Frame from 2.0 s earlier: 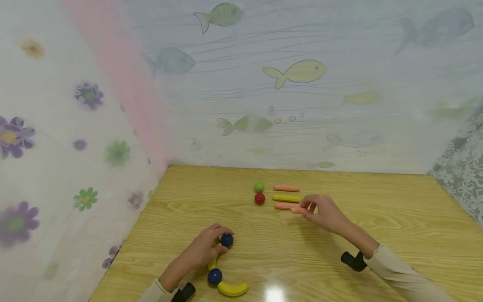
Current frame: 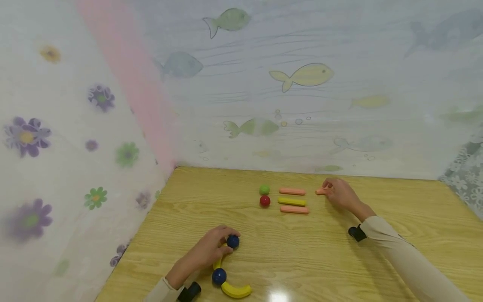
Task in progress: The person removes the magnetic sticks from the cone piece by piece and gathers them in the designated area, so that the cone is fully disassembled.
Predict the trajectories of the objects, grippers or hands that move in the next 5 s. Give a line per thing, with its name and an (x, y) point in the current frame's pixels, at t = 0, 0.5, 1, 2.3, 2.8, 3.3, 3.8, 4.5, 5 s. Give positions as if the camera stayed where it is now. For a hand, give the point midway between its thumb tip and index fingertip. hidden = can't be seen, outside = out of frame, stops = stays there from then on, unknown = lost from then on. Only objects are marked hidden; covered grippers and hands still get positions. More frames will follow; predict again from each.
dark blue magnetic ball: (233, 241) (234, 240) (239, 245) (264, 226) (265, 217) (265, 212) stops
curved yellow magnetic stick: (218, 263) (222, 253) (225, 252) (229, 246) stops
dark blue magnetic ball: (219, 276) (222, 275) (218, 277) hidden hidden hidden hidden hidden (213, 254)
curved yellow magnetic stick: (236, 292) (240, 289) (228, 296) (212, 286) stops
left hand: (234, 242) (230, 241) (226, 252) (231, 247) (230, 248) (231, 248) (230, 247) (226, 249) (226, 248)
right hand: (318, 190) (296, 196) (252, 234) (257, 229) (257, 219) (259, 213) stops

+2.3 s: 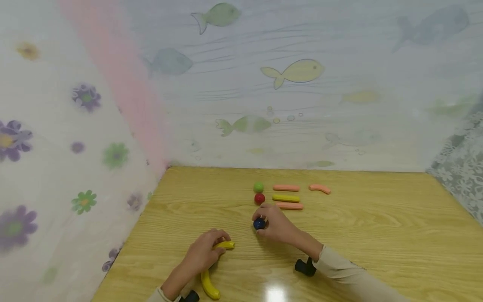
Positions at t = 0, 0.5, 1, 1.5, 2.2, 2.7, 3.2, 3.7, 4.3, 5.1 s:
dark blue magnetic ball: (259, 224) (260, 215) (259, 210) stops
curved yellow magnetic stick: (224, 245) (224, 245) (223, 245) (223, 245) (222, 245) (222, 246) (222, 246) (222, 246) (237, 254) (294, 235)
left hand: (226, 247) (226, 247) (226, 247) (225, 246) (222, 249) (221, 248) (219, 252) (214, 262) (219, 263) (219, 262)
right hand: (252, 227) (252, 217) (254, 211) (254, 211) (254, 211) (254, 212) (252, 210) (228, 242) (237, 255) (292, 236)

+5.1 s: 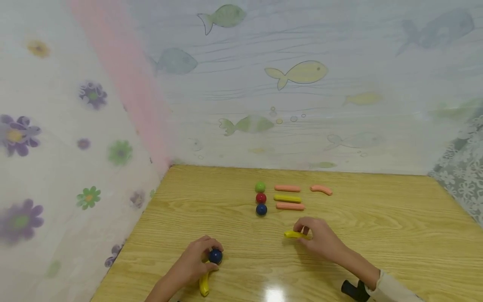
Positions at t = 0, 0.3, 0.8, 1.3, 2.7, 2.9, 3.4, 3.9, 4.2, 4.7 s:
curved yellow magnetic stick: (295, 235) (313, 224) (322, 212) (321, 203) hidden (323, 199) stops
dark blue magnetic ball: (215, 256) (215, 256) (216, 256) (216, 256) (221, 254) (224, 252) (227, 252) (232, 253) (232, 254) (239, 245)
curved yellow magnetic stick: (204, 283) (204, 283) (204, 283) (204, 283) (207, 276) (209, 275) (213, 274) (217, 255) (217, 256) (213, 253)
right hand: (293, 236) (309, 226) (320, 211) (321, 204) (295, 205) (271, 224) (229, 249) (227, 254) (226, 256) (233, 248)

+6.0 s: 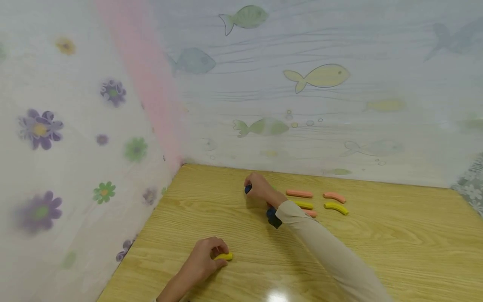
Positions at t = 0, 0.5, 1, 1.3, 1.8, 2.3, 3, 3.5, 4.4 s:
curved yellow magnetic stick: (223, 257) (223, 256) (223, 256) (223, 256) (223, 257) (223, 257) (224, 257) (240, 256) (321, 226)
left hand: (226, 259) (226, 258) (226, 259) (227, 259) (225, 259) (225, 260) (223, 259) (228, 261) (225, 241)
right hand: (244, 190) (247, 189) (248, 189) (248, 189) (248, 190) (245, 188) (232, 247) (246, 254) (324, 228)

